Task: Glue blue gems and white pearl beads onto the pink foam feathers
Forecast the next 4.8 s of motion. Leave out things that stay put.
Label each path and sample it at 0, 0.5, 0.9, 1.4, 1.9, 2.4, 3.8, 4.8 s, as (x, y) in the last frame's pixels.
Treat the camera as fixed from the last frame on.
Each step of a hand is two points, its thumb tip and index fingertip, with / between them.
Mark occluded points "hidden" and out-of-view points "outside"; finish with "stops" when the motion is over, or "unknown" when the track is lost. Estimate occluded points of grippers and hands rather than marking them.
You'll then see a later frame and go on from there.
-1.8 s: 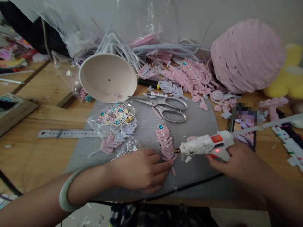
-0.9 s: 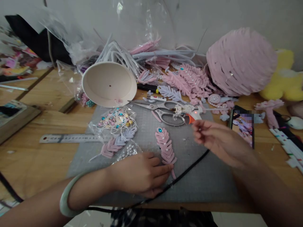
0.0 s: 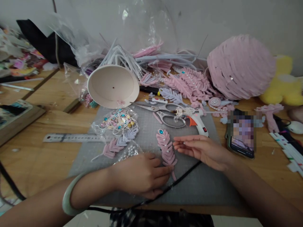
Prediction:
left hand: (162, 191)/(168, 178) (162, 191)/(167, 178) (162, 191)/(167, 178) (162, 191)/(167, 178) (162, 191)/(167, 178) (162, 192)/(167, 178) (162, 192)/(168, 177) (160, 192)/(156, 183)
right hand: (182, 141)/(176, 141) (179, 149)/(182, 148) (175, 155)/(171, 153) (175, 156)/(167, 160) (171, 158)/(169, 163) (172, 157)/(167, 159) (176, 153)/(173, 158) (202, 123)/(206, 127)

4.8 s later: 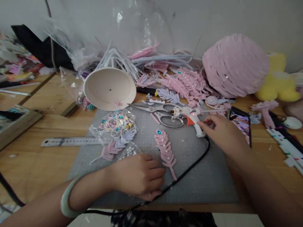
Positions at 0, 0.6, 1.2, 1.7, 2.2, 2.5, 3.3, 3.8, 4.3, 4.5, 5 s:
white hot glue gun: (190, 115) (190, 115) (190, 115) (190, 115) (190, 115) (190, 115) (190, 115) (200, 116) (200, 125) (198, 131) (193, 138)
pink feather with blue gem: (165, 149) (165, 148) (169, 138) (153, 144) (153, 144) (153, 144) (155, 139) stops
clear bag of white pearl beads: (129, 151) (136, 204) (137, 205) (131, 199) (142, 184) (143, 183) (128, 156) stops
left hand: (159, 192)/(155, 183) (159, 195)/(150, 190) (160, 194)/(153, 190) (142, 173)/(139, 171) (144, 177)/(142, 177) (147, 167)/(143, 170) (162, 171)/(176, 158) (162, 172)/(172, 161) (159, 172)/(170, 164) (161, 173)/(174, 165) (161, 172)/(173, 165)
right hand: (199, 122)/(203, 125) (175, 172)/(177, 172) (189, 163)/(191, 172) (159, 176)/(154, 168) (128, 172)/(123, 167) (129, 167)/(122, 159) (194, 124)/(200, 126) (199, 131)/(203, 132) (193, 141)/(207, 140) (194, 144)/(200, 143) (197, 146)/(193, 142)

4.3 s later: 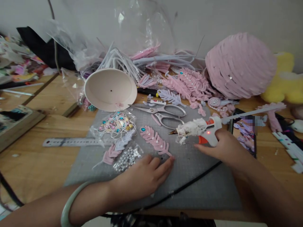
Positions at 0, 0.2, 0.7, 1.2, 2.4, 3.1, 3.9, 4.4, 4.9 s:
white hot glue gun: (203, 127) (200, 134) (195, 141) (195, 141) (184, 115) stops
right hand: (194, 144)/(210, 144) (196, 147)/(202, 146) (199, 150)/(194, 145) (201, 149)/(195, 145) (199, 113)/(197, 114) (175, 147)/(168, 151) (177, 148)/(169, 147) (176, 150)/(172, 149) (174, 151)/(169, 150)

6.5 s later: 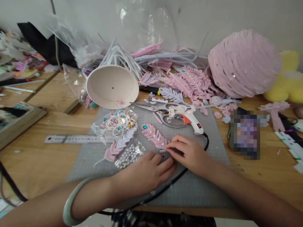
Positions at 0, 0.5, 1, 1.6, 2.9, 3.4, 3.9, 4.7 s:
pink feather with blue gem: (155, 137) (155, 137) (155, 138) (154, 137) (153, 137) (153, 137) (148, 134) (155, 138)
right hand: (169, 149)/(164, 149) (169, 149)/(165, 149) (168, 150)/(164, 151) (167, 143)/(164, 144) (165, 146)/(166, 150) (161, 136)/(159, 139) (155, 131)/(157, 137) (162, 126)/(165, 134)

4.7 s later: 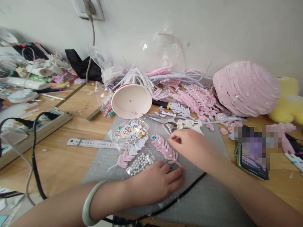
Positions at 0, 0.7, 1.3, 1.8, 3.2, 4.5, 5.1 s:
pink feather with blue gem: (165, 149) (165, 149) (165, 149) (165, 150) (243, 123) (217, 129) (217, 129)
pink feather with blue gem: (199, 96) (199, 96) (199, 96) (199, 96) (199, 96) (201, 97) (216, 120)
left hand: (173, 189)/(182, 179) (172, 188)/(182, 179) (174, 188)/(182, 180) (173, 184)/(174, 184) (172, 186)/(174, 189) (172, 186)/(168, 190) (175, 188)/(172, 191)
right hand: (172, 138)/(174, 145) (163, 142)/(163, 146) (190, 148)/(188, 157) (183, 169)/(178, 169) (258, 145)/(252, 149) (202, 106)/(205, 101) (222, 131)/(222, 140)

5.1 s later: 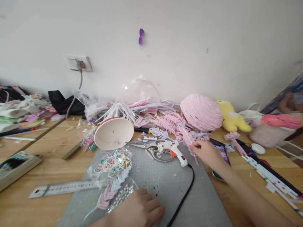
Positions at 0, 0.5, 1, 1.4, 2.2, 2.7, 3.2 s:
pink feather with blue gem: (187, 137) (182, 142) stops
right hand: (192, 146)/(194, 154) (190, 158)/(190, 165) (196, 158)/(200, 164) (196, 158)/(199, 165) (188, 156)/(191, 152) (188, 150)/(192, 149) (188, 152)/(193, 146)

